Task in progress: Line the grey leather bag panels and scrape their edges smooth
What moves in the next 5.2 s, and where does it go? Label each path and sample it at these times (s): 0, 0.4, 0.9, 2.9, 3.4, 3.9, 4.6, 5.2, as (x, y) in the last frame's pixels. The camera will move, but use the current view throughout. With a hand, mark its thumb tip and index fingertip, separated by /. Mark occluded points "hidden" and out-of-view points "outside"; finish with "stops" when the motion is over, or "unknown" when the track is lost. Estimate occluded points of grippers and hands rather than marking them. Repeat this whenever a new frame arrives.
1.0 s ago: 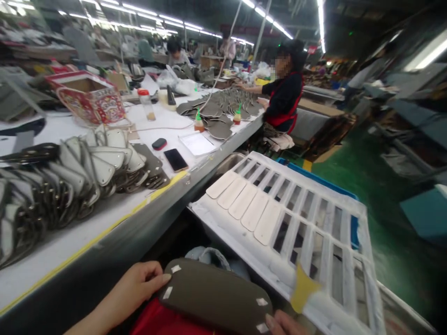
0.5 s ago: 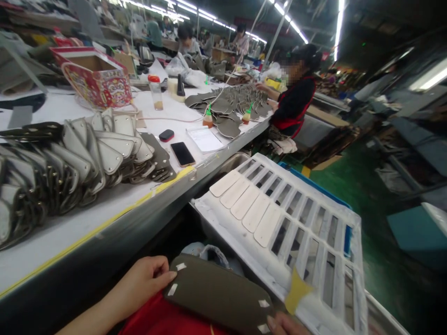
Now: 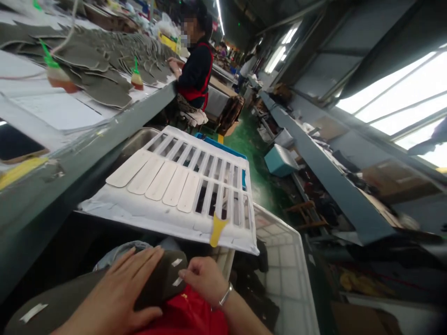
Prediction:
grey leather bag panel: (98, 293) (107, 299) (109, 293) (96, 299) (91, 302) (109, 292) (95, 298) (93, 302)
left hand: (156, 301)/(167, 255) (169, 290)/(175, 254) (167, 287)/(175, 255) (4, 323)/outside outside (4, 322)/outside outside/(34, 292) (21, 318)/(53, 268)

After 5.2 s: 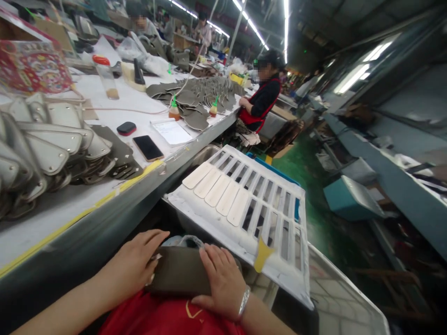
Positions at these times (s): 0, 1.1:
grey leather bag panel: (187, 271) (196, 278)
left hand: (158, 260)/(170, 236) (194, 286)/(194, 257)
right hand: (194, 306)/(201, 252) (197, 276)/(210, 260)

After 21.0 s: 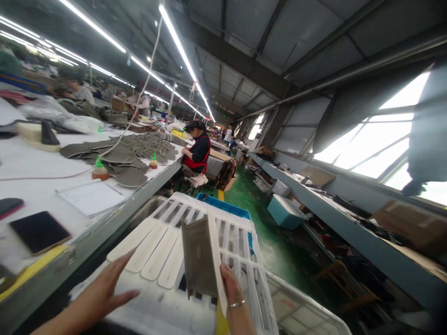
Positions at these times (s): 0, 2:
grey leather bag panel: (200, 258) outside
white oblong lining piece: (217, 261) outside
right hand: (216, 268)/(208, 267) outside

